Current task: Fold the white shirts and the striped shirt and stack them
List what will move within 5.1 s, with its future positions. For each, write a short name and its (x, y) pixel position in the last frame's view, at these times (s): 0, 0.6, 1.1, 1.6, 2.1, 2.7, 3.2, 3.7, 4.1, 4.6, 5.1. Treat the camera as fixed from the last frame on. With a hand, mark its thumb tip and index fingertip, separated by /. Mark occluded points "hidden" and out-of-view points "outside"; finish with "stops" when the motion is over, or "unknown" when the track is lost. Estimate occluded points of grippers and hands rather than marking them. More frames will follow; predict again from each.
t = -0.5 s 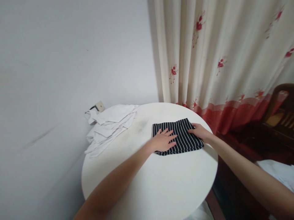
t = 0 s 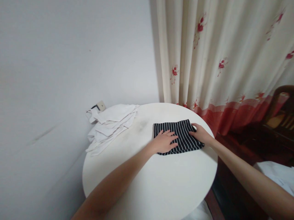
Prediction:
left hand: (178, 144)/(179, 138) (170, 129)/(173, 127) (177, 147)/(180, 140) (177, 131)/(179, 131) (158, 125)/(159, 120) (158, 150)/(171, 137) (170, 131)/(172, 125) (181, 140)/(181, 133) (181, 140)/(181, 132) (181, 140)/(181, 132) (175, 131)/(172, 125)
right hand: (190, 131)/(190, 123) (193, 130)/(191, 123) (194, 127)/(197, 121) (176, 129)/(178, 122) (182, 127)/(185, 121) (182, 127)/(186, 122) (183, 127)/(185, 121) (184, 127)/(184, 119) (182, 130)/(185, 124) (191, 118)/(192, 115) unknown

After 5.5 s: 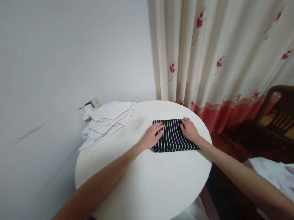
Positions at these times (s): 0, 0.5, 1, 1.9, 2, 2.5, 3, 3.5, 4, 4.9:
black and white striped shirt: (174, 136) (175, 133) (174, 124) (175, 108) (174, 109) (173, 106) (172, 106) (172, 105) (170, 107) (170, 108)
left hand: (162, 131)/(165, 126) (151, 150)/(168, 146) (157, 138)/(170, 133) (162, 118)/(166, 120) (157, 118)/(161, 121) (139, 125)/(143, 127) stops
right hand: (182, 125)/(181, 120) (186, 147)/(180, 140) (185, 132)/(179, 128) (170, 119)/(174, 114) (169, 120)/(174, 115) (169, 116)/(172, 111) (169, 114)/(173, 110) (159, 114)/(162, 106) (156, 116)/(161, 108) (157, 119)/(156, 116)

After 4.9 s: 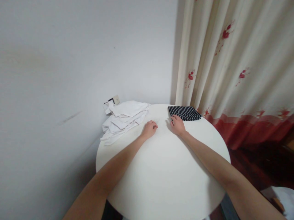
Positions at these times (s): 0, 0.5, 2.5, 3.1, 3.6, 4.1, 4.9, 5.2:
white collared shirt: (125, 116) (125, 116) (126, 116) (126, 114) (126, 114) (127, 113) (138, 118) (139, 120)
left hand: (154, 127)/(157, 129) (154, 128)/(157, 129) (124, 117)/(120, 113) (133, 117)/(131, 110) (133, 113)/(131, 109) (122, 108)/(122, 105) (165, 145)/(172, 139) (142, 120)/(141, 113)
right hand: (171, 122)/(170, 119) (183, 122)/(181, 122) (176, 126)/(174, 126) (176, 126)/(174, 126) (176, 126)/(174, 126) (176, 126)/(173, 126) (177, 123)/(174, 124) (172, 122)/(170, 120)

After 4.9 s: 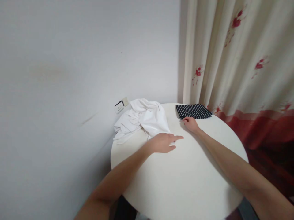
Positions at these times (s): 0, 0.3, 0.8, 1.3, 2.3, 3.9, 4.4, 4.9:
white collared shirt: (147, 117) (148, 119) (150, 123) (153, 131) (159, 130) (166, 127) (163, 130) (170, 121)
left hand: (174, 144)/(181, 138) (151, 119)/(149, 113) (146, 120)/(142, 113) (155, 122)/(161, 113) (152, 116)/(153, 112) (144, 119)/(146, 115) (153, 121)/(154, 121) (128, 112)/(128, 112)
right hand: (186, 122)/(182, 122) (181, 120)/(179, 119) (167, 136)/(159, 125) (172, 120)/(171, 119) (174, 117)/(174, 113) unknown

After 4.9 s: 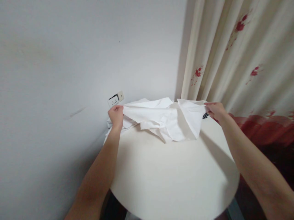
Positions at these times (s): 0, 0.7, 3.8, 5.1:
white collared shirt: (166, 119) (174, 121) (172, 142) (173, 144)
left hand: (123, 107)/(123, 107) (155, 126)/(159, 121) (149, 107)/(150, 106) (149, 103)/(151, 101)
right hand: (204, 106)/(203, 105) (176, 149)/(174, 145) (187, 108)/(187, 109) (194, 101)/(195, 101)

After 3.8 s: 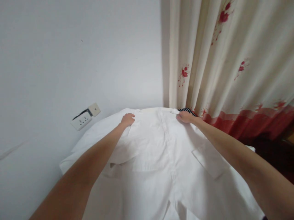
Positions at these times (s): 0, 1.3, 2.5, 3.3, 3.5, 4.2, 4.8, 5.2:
white collared shirt: (165, 162) (167, 162) (171, 178) (170, 193) (170, 184) (168, 175) (170, 174) (170, 174)
left hand: (133, 121)/(136, 118) (134, 114)/(135, 111) (167, 187)/(174, 173) outside outside/(159, 199) (152, 175)/(152, 159) (137, 165)/(141, 157) (116, 156)/(120, 150)
right hand: (178, 116)/(179, 116) (185, 106)/(186, 106) (178, 163)/(168, 155) outside outside/(178, 210) (171, 204)/(164, 175) (158, 172)/(155, 171) (151, 170)/(151, 174)

